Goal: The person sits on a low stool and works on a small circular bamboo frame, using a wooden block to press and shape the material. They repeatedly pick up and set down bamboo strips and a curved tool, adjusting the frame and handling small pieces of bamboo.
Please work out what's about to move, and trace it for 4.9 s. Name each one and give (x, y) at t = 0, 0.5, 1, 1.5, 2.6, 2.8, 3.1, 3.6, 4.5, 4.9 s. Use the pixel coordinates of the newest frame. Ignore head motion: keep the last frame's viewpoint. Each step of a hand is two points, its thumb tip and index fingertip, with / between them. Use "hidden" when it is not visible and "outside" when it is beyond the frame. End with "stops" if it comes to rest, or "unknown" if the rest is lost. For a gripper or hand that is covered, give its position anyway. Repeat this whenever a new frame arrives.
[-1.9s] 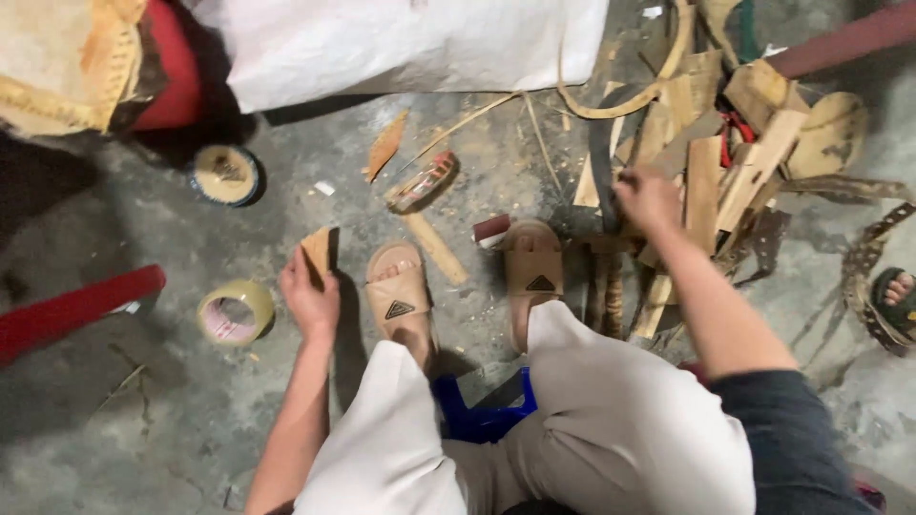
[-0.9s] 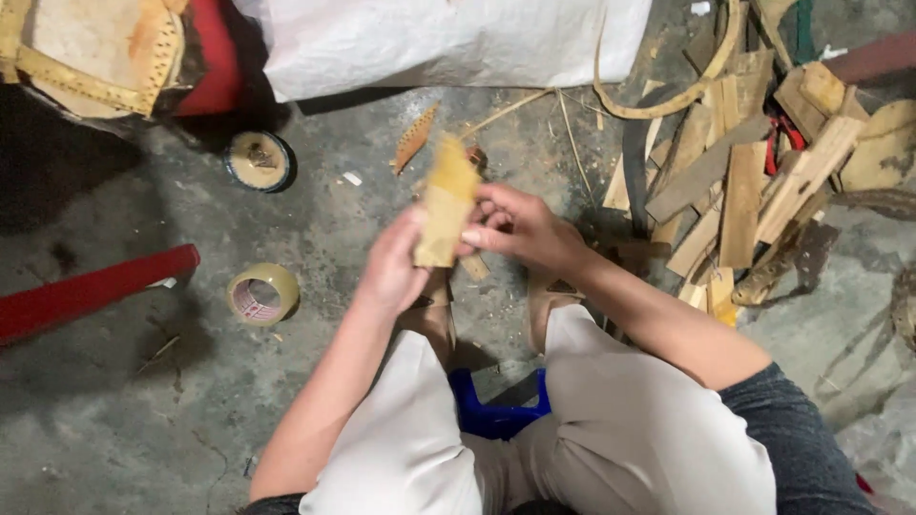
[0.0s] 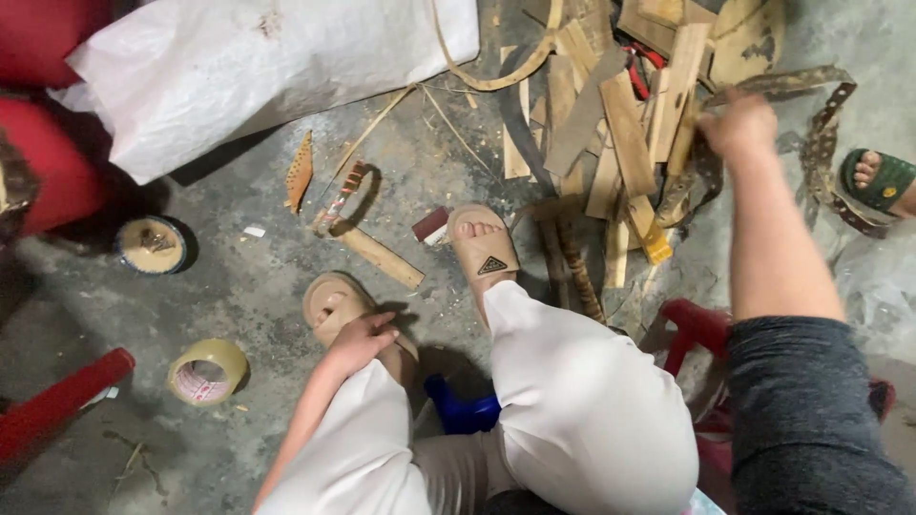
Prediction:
rusty claw hammer: (551, 243) (551, 243) (560, 241) (656, 168) (637, 169) stops
curved sickle with wrapped handle: (541, 175) (541, 175) (541, 175) (541, 175) (532, 213) (524, 209) (501, 209) (498, 197) (453, 192) (453, 192)
large thin bamboo hoop: (495, 21) (495, 21) (495, 21) (495, 21) (495, 21) (496, 35) (472, 36) (477, 38) (485, 40) (475, 72)
flat pale wooden slat: (515, 117) (515, 117) (515, 117) (515, 117) (515, 117) (515, 117) (515, 117) (515, 117) (516, 106) (546, 138)
left hand: (391, 336)/(389, 319) (400, 335)/(396, 317) (396, 331)/(392, 312) (394, 332)/(388, 312) (393, 299)/(398, 286) (398, 300)/(399, 291) (397, 302)/(398, 294) (393, 302)/(397, 292) (389, 302)/(395, 285) (384, 307)/(385, 289)
right hand: (696, 119)/(734, 88) (561, 187)/(579, 191) (547, 258)/(569, 241) (639, 171)/(668, 157) (544, 236)/(560, 230) (538, 233)/(553, 236) (538, 240)/(540, 251) (531, 219)/(528, 225) (508, 150)/(532, 125) (557, 146)/(560, 149)

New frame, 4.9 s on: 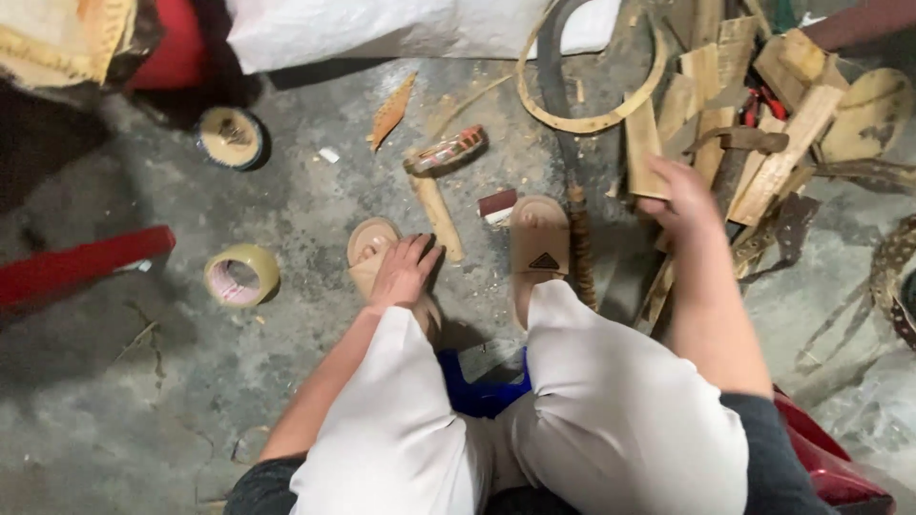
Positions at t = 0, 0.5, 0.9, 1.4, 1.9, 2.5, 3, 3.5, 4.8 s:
large thin bamboo hoop: (591, 60) (561, 163) (506, 199) (506, 199) (506, 199) (535, 203) (846, 143) (802, 115) (802, 115)
flat pale wooden slat: (644, 146) (558, 257) (718, 187) (534, 96) (637, 87) (637, 87) (637, 87) (630, 84) (474, 213)
left hand: (432, 264)/(438, 248) (420, 269)/(421, 244) (415, 267)/(413, 245) (405, 276)/(404, 257) (409, 271)/(409, 254) (409, 269)/(407, 252) (410, 265)/(415, 245) (404, 267)/(405, 249) (409, 281)/(410, 262)
right hand: (652, 157)/(651, 161) (574, 285)/(572, 274) (685, 225)/(696, 213) (529, 156)/(557, 127) (549, 140)/(573, 105) (554, 171)/(554, 166) (876, 179)/(874, 179) (602, 125)/(639, 97) (494, 226)/(488, 212)

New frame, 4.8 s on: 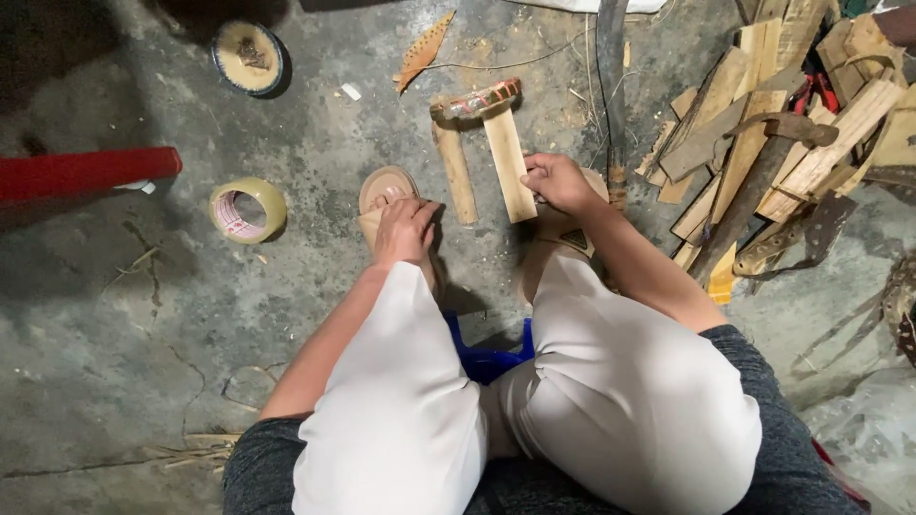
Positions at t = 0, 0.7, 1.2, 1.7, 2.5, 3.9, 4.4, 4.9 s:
flat pale wooden slat: (508, 163) (509, 156) (510, 155) (513, 164) (669, 175) (669, 175) (644, 184) (534, 207)
left hand: (434, 226)/(437, 206) (434, 226)/(439, 206) (434, 224)/(441, 206) (441, 210)/(448, 188) (446, 214)/(456, 192) (435, 166)/(423, 121) (429, 170)/(414, 124) (428, 180)/(412, 144)
right hand: (525, 181)/(520, 166) (523, 175)/(522, 162) (525, 177)/(525, 165) (530, 186)/(524, 170) (712, 175)/(729, 169) (589, 119)/(598, 71) (641, 204)/(664, 198) (551, 212)/(551, 209)

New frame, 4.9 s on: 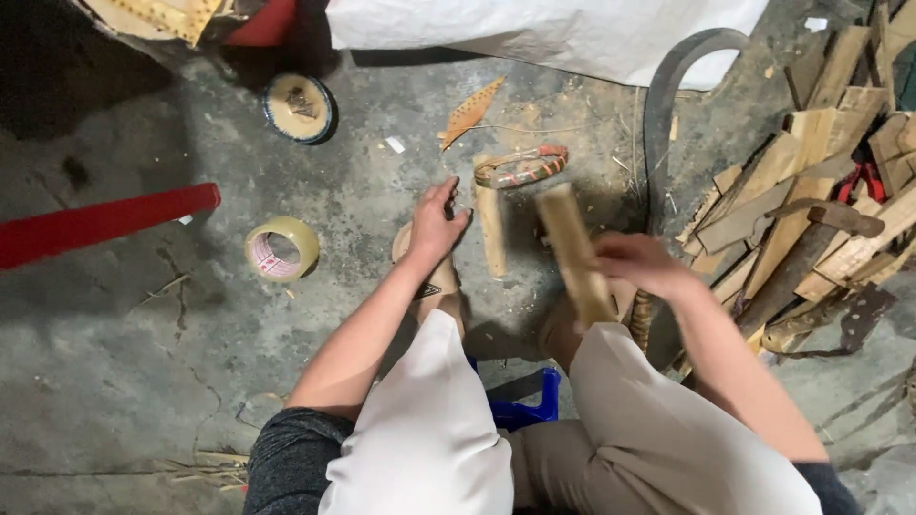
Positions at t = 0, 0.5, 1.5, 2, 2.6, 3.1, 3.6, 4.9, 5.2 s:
flat pale wooden slat: (577, 257) (491, 242) (454, 225) (461, 223) (462, 212) (461, 216) (467, 243) (529, 204) (534, 203)
small circular frame with colorful wrapping: (521, 167) (521, 167) (510, 164) (513, 167) (514, 161) (513, 162) (514, 148) stops
left hand: (467, 214)/(455, 178) (478, 231)/(478, 214) (440, 217)/(442, 206) (450, 211)/(454, 199) (448, 207)/(453, 200) (447, 210)/(452, 206) (451, 231)/(454, 227) (510, 239)/(520, 202) (507, 227)/(511, 200)
right hand: (592, 261)/(589, 255) (507, 249)/(506, 250) (539, 156)/(523, 154) (553, 159)/(533, 158) (531, 165)/(525, 149) (537, 166)/(526, 147) (571, 187)/(572, 167) (537, 218)/(537, 210) (540, 221)/(541, 213)

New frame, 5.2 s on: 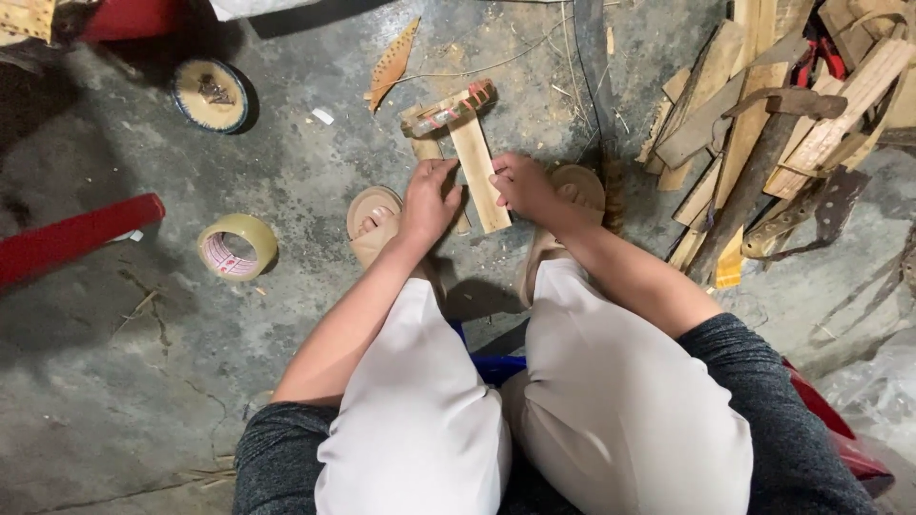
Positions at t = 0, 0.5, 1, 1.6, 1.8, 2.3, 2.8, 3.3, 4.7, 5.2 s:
flat pale wooden slat: (478, 160) (476, 185) (478, 179) (480, 179) (479, 176) stops
left hand: (456, 190)/(455, 161) (341, 165)/(343, 155) (212, 122)/(206, 102) (202, 100)/(194, 82) (215, 101)/(205, 90) (202, 103)/(204, 94) (243, 132)/(235, 125) (436, 198)/(434, 187) (423, 169)/(403, 148) (412, 147)/(399, 104)
right hand: (493, 177)/(494, 169) (495, 201)/(489, 196) (497, 196)/(495, 190) (499, 197)/(495, 187) (498, 194)/(494, 187) (497, 190)/(498, 184) (503, 189)/(500, 177) (497, 185)/(497, 173) (495, 143)/(490, 140) (480, 122)/(478, 116)

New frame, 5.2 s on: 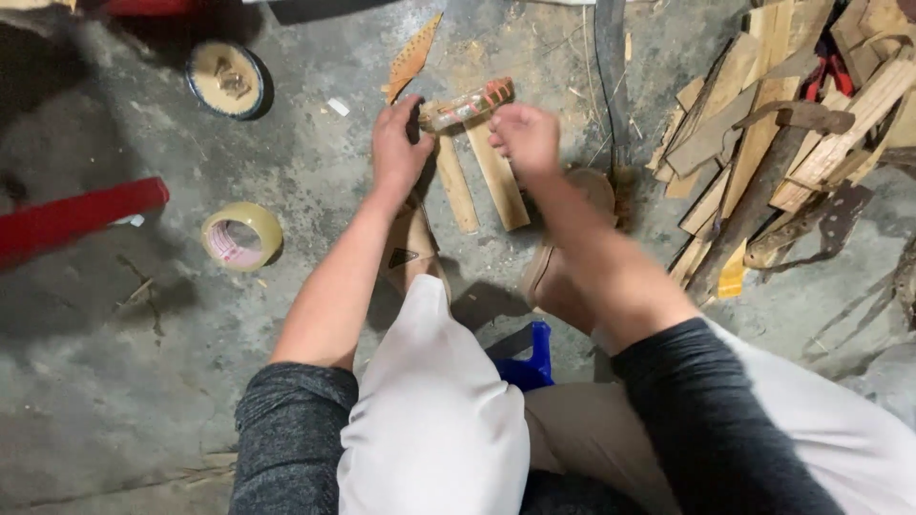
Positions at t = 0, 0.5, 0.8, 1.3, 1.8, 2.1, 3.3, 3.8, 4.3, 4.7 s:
flat pale wooden slat: (495, 172) (495, 172) (495, 172) (484, 172) (479, 154) (480, 154) (489, 150) stops
left hand: (427, 142)/(416, 98) (419, 145)/(415, 109) (424, 161)/(399, 146) (484, 199)/(476, 187) (507, 171)/(472, 150) (505, 173)/(475, 153) (503, 159)/(471, 114) (503, 158)/(468, 116) (498, 176)/(473, 136) (493, 182)/(476, 139)
right hand: (497, 121)/(496, 115) (474, 112)/(470, 115) (490, 123)/(488, 119) (566, 163)/(577, 168) (544, 153)/(544, 150) (496, 136)/(470, 105) (494, 118)/(491, 117) (515, 128)/(512, 124) (516, 118)/(514, 113) (525, 95)/(523, 92)

